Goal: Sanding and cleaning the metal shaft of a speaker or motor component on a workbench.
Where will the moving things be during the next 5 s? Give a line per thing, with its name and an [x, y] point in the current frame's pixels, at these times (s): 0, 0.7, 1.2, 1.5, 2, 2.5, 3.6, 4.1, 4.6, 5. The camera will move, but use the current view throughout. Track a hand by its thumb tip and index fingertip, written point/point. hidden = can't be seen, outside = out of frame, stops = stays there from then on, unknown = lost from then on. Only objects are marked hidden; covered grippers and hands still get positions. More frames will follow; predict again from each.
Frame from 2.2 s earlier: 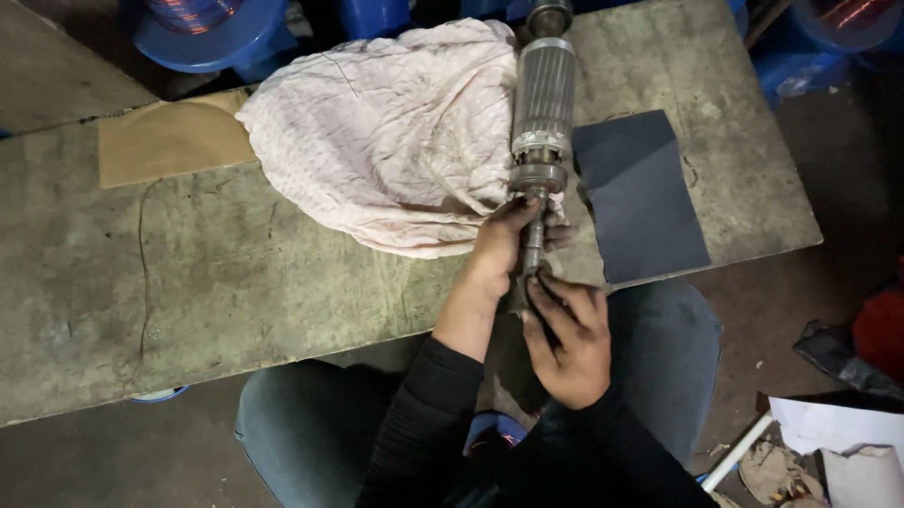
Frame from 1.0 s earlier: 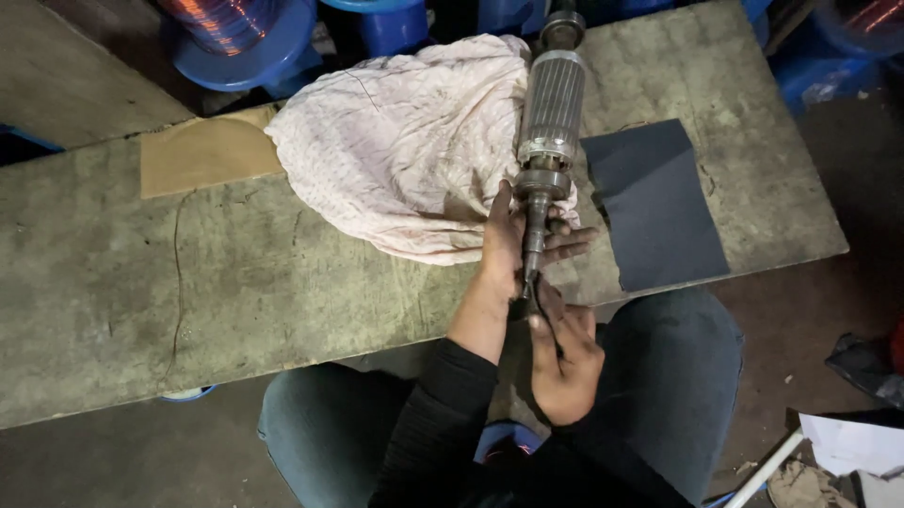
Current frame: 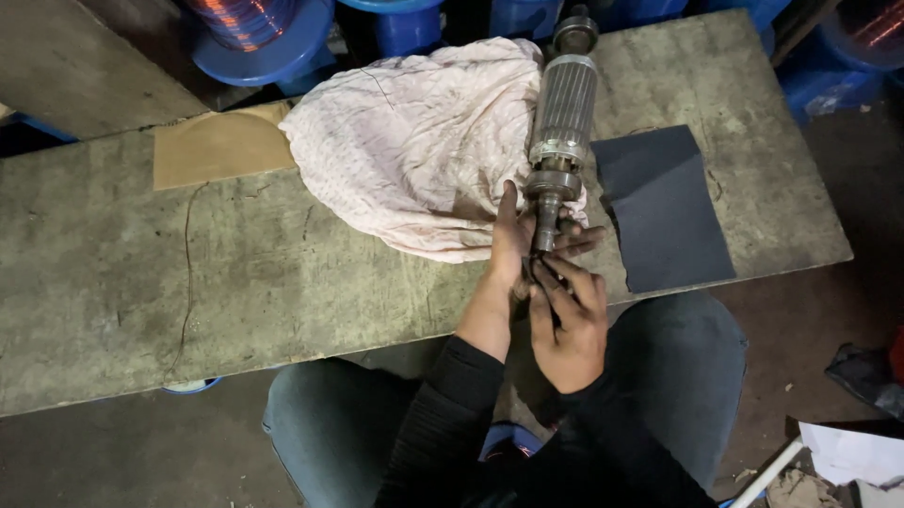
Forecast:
metal motor rotor with shaft: [562, 135] [560, 136] [563, 134] [563, 134] [570, 135] [569, 140] [588, 139] [591, 142] [572, 165] [510, 236]
small folded sandpaper piece: [542, 277] [554, 278] [542, 276] [529, 280] [582, 276] [533, 314] [547, 303] [550, 326] [606, 329] [604, 334]
pale pink cloth: [424, 148] [424, 148] [424, 148] [424, 148] [424, 148] [424, 148] [424, 148] [424, 148] [439, 162] [418, 176]
left hand: [513, 189]/[565, 202] [509, 186]/[561, 202] [502, 189]/[558, 202] [495, 190]/[559, 205] [503, 177]/[570, 213] [499, 185]/[573, 199] [570, 223]/[573, 220] [572, 228]/[577, 221] [560, 244]/[553, 248] [453, 304]/[442, 304]
right hand: [532, 284]/[532, 263] [546, 279]/[547, 262] [533, 283]/[529, 264] [528, 301]/[518, 280] [577, 289]/[575, 262] [531, 346]/[525, 320] [524, 297]/[533, 288] [540, 351]/[535, 338] [615, 329]/[603, 316] [607, 325]/[611, 312]

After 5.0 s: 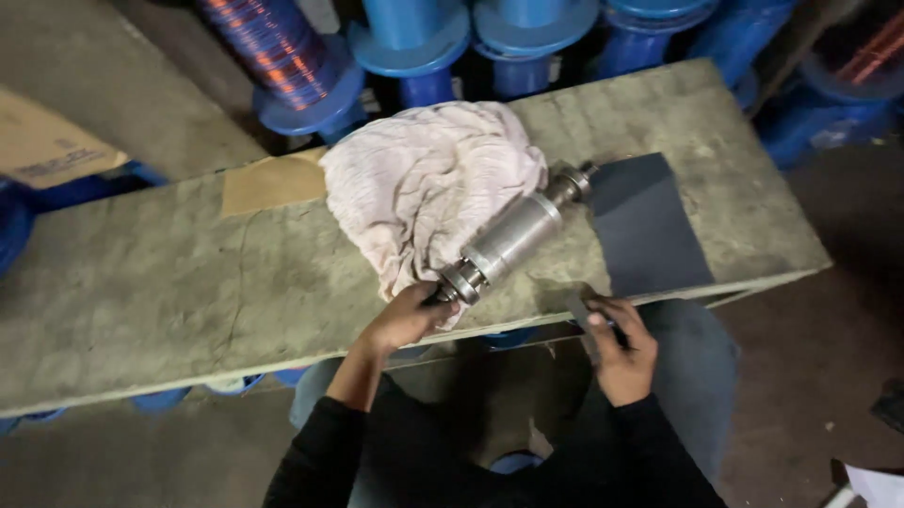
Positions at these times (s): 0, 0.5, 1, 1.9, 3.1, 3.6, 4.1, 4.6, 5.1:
metal motor rotor with shaft: [506, 243] [499, 270] [366, 265] [375, 266] [420, 189] [430, 186] [419, 189] [422, 190] [436, 214]
small folded sandpaper piece: [588, 323] [604, 313] [591, 319] [557, 310] [534, 262] [533, 238] [520, 249] [519, 253] [514, 303]
pale pink cloth: [428, 195] [429, 173] [416, 171] [406, 174] [407, 178] [405, 180] [411, 188] stops
blue spool of copper wire: [271, 45] [271, 45] [271, 45] [271, 45] [271, 45] [271, 45] [251, 68] [261, 42] [251, 31]
left hand: [456, 301]/[448, 303] [419, 288]/[414, 261] [302, 251]/[303, 232] [253, 281]/[237, 273] [396, 157]/[364, 142] [423, 154]/[361, 149] [181, 189]/[204, 156] [165, 22]/[163, 20] outside/[192, 28]
right hand: [590, 315]/[592, 303] [610, 304]/[607, 304] [605, 312]/[604, 311] [555, 312]/[557, 282] [526, 261]/[520, 232] [520, 255]/[523, 206] [511, 248]/[523, 235] [506, 255]/[522, 243] [500, 303]/[523, 294]

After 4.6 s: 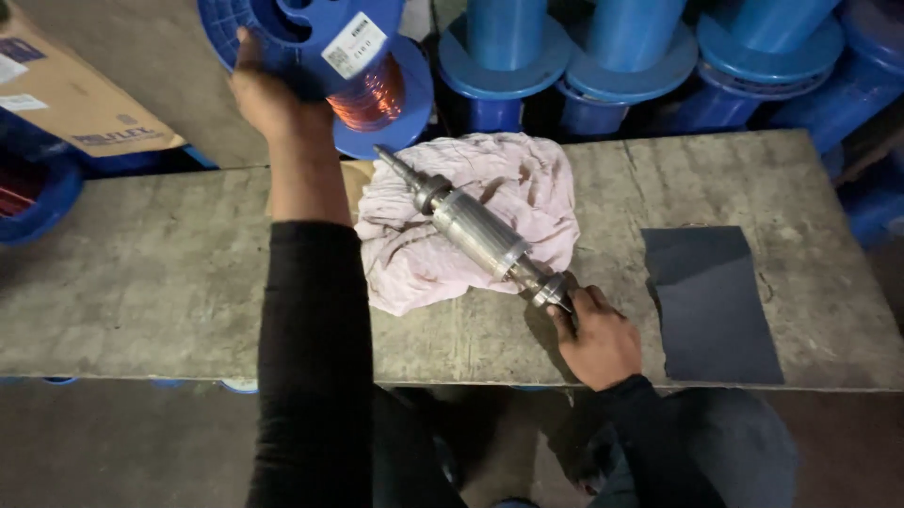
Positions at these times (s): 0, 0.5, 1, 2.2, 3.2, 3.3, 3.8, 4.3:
metal motor rotor with shaft: [475, 229] [485, 256] [497, 265] [513, 272] [495, 264] stops
small folded sandpaper piece: [568, 313] [555, 367] [562, 386] [582, 394] [559, 389] [553, 394] [534, 405] [568, 404]
blue spool of copper wire: [339, 59] [335, 50] [333, 45] [340, 19] [337, 38] [337, 38] [337, 38] hidden
left hand: [248, 31]/[245, 25] [231, 8]/[273, 37] [313, 16]/outside [394, 86]/[308, 48] [486, 284]/[458, 239] [504, 293]/[456, 238] [504, 286]/[459, 238] [526, 324]/[499, 261]
right hand: [554, 313]/[572, 302] [541, 366]/[565, 357] [544, 391]/[560, 375] [557, 379]/[561, 356] [538, 386]/[559, 366] [530, 387]/[553, 369] [517, 411]/[531, 373] [563, 403]/[555, 379]

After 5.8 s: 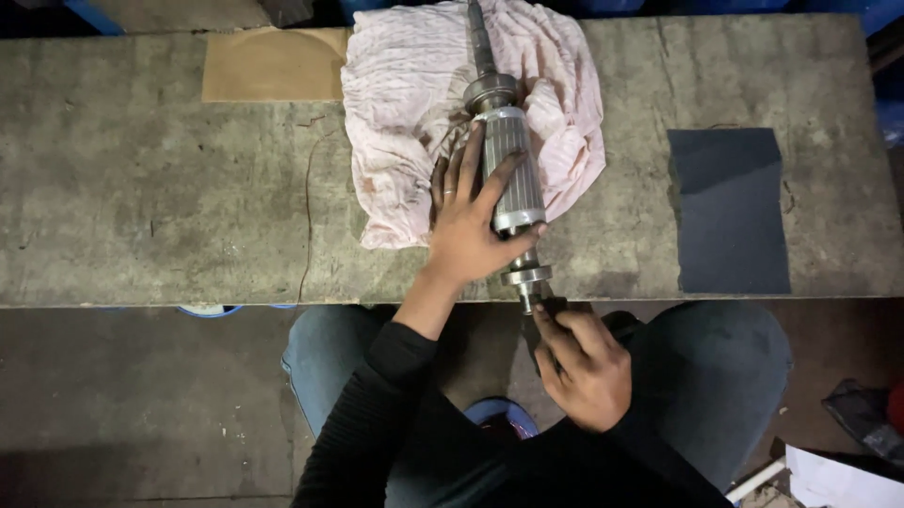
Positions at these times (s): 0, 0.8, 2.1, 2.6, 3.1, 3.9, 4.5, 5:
small folded sandpaper piece: [540, 325] [543, 325] [577, 330] [552, 325] [545, 329] [554, 324] [545, 324] [546, 339]
left hand: [546, 228]/[520, 156] [545, 229]/[518, 155] [541, 298]/[542, 207] [527, 232]/[524, 175] [524, 228]/[522, 178] stops
right hand: [544, 331]/[537, 312] [548, 336]/[540, 313] [563, 324]/[565, 301] [546, 322]/[545, 299] [551, 324]/[543, 303] [551, 328]/[544, 309] [544, 324]/[536, 304] [532, 350]/[534, 308]

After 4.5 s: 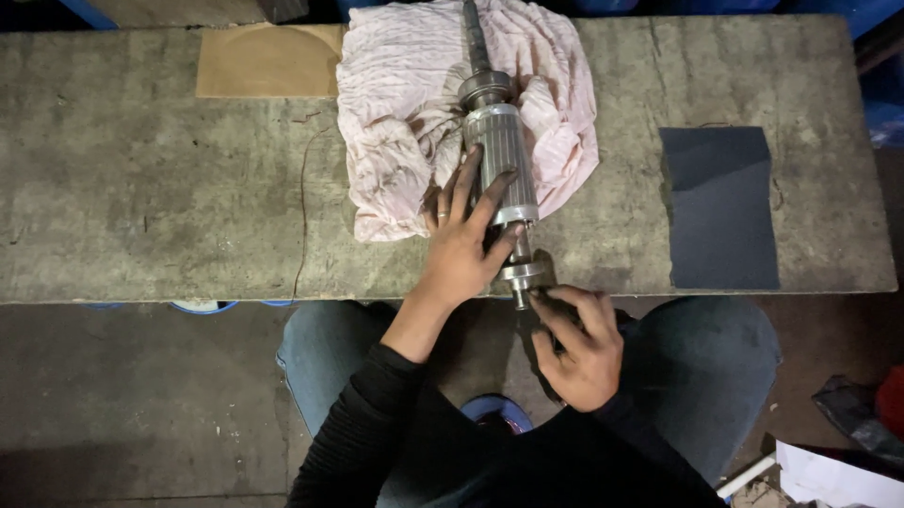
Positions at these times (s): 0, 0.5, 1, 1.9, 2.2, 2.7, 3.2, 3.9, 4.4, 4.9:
small folded sandpaper piece: [538, 319] [539, 334] [539, 330] [539, 327] [541, 328] [541, 328] [541, 323] [534, 330] [540, 338] [578, 319]
left hand: [518, 226]/[512, 174] [518, 229]/[511, 177] [519, 231]/[514, 179] [517, 230]/[512, 177] [519, 230]/[514, 177] [520, 230]/[512, 178] [519, 226]/[515, 174] [503, 242]/[510, 200] [499, 239]/[500, 202] [547, 276]/[549, 255]
right hand: [537, 319]/[529, 299] [525, 345]/[528, 303] [529, 334]/[530, 305] [517, 331]/[532, 287] [520, 332]/[532, 293] [530, 328]/[532, 298] [526, 328]/[531, 288] [520, 333]/[522, 294] [530, 342]/[525, 311] [577, 317]/[579, 302]

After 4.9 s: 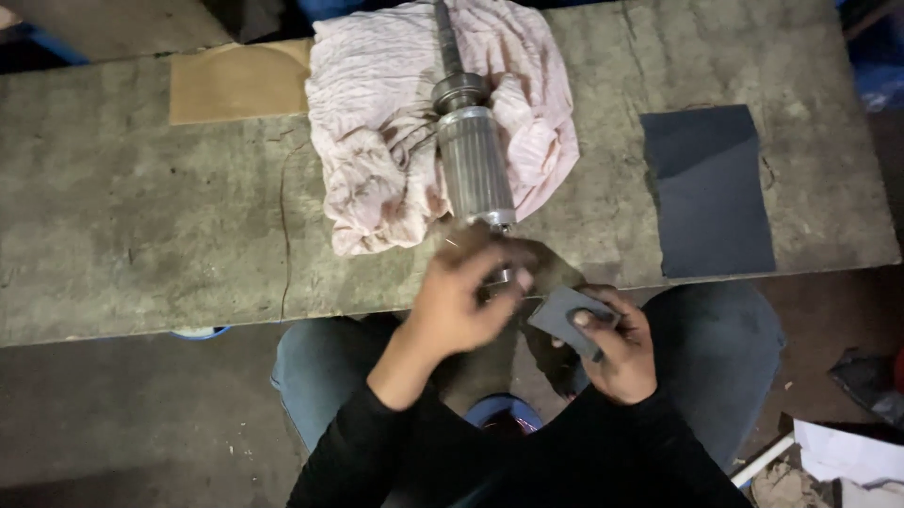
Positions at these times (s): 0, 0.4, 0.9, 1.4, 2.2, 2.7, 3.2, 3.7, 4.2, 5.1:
small folded sandpaper piece: [569, 319] [575, 323] [571, 324] [576, 314] [566, 312] [578, 307] [585, 310] [595, 303] [571, 338] [577, 340]
left hand: [532, 279]/[531, 258] [557, 297]/[569, 293] [554, 291]/[564, 294] [571, 323]/[570, 298] [571, 316]/[559, 305] [549, 303]/[552, 295] [557, 282]/[545, 252] [587, 346]/[575, 255] [530, 313]/[551, 301] [560, 329]/[558, 313]
right hand: [568, 316]/[570, 301] [577, 326]/[580, 314] [573, 335]/[577, 319] [599, 298]/[580, 308] [570, 324]/[591, 293] [600, 308]/[595, 297] [634, 285]/[624, 311] [624, 310]/[631, 320] [582, 350]/[593, 315] [608, 362]/[610, 328]

